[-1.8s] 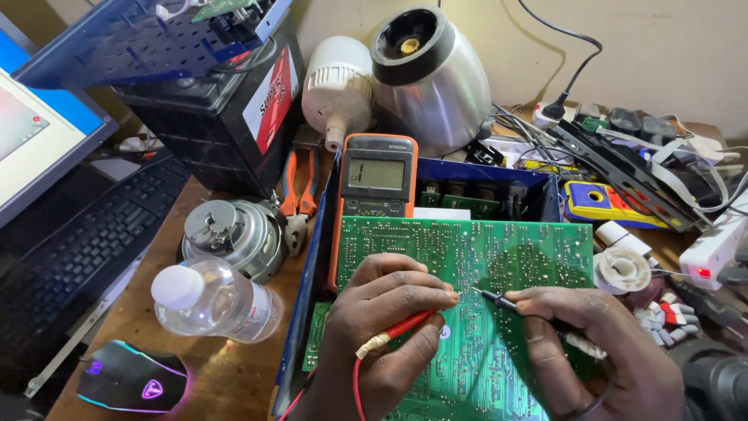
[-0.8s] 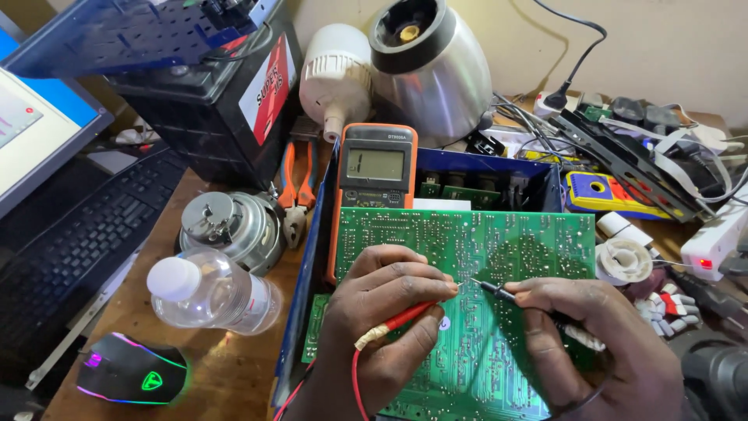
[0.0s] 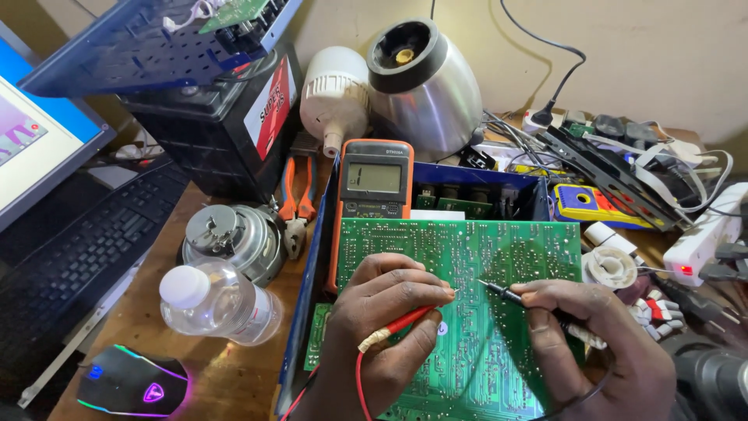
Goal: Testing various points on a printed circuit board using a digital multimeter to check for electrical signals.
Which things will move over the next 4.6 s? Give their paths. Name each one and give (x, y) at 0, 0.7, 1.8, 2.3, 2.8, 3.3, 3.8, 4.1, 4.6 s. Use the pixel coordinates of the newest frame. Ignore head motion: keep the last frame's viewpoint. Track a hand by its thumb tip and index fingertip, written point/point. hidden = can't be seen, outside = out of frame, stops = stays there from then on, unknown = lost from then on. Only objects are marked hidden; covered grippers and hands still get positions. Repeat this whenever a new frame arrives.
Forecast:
black multimeter probe: (542, 312) (533, 309) (527, 305) stops
left hand: (445, 314)/(452, 302) (445, 314)/(450, 301) (444, 313)/(451, 301) (444, 310)/(453, 294) (449, 306)/(461, 288) (450, 307)/(463, 288) (449, 308)/(461, 288) (449, 307)/(461, 290) (449, 311)/(462, 297)

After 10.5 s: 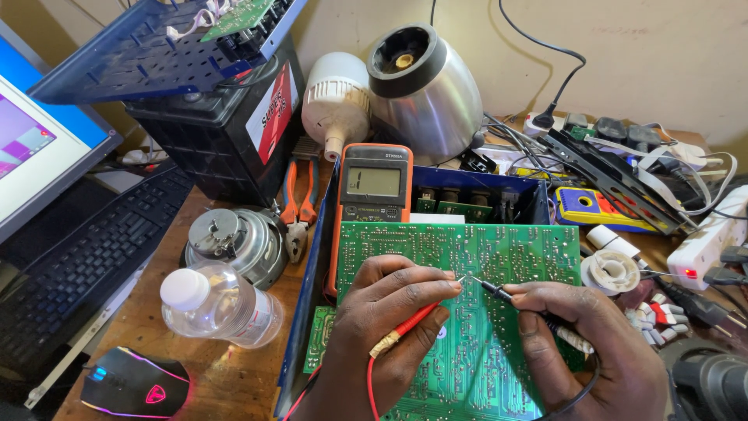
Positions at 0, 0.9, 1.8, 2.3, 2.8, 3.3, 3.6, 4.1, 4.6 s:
red multimeter probe: (410, 322) (411, 322) (433, 264) (425, 262) (420, 263) (412, 260) stops
black multimeter probe: (531, 311) (531, 312) (559, 314) (538, 302) (536, 302) (523, 294) stops
left hand: (449, 309)/(461, 292) (449, 308)/(461, 292) (467, 263)/(473, 241) (459, 256)/(462, 241) (456, 257)/(460, 244) (448, 251)/(451, 244) stops
right hand: (525, 310)/(517, 301) (525, 310)/(517, 302) (538, 298)/(541, 293) (523, 293)/(519, 272) (523, 295)/(518, 273) (517, 300)/(513, 280) (514, 301)/(506, 275) (520, 306)/(513, 279) (522, 303)/(512, 278)

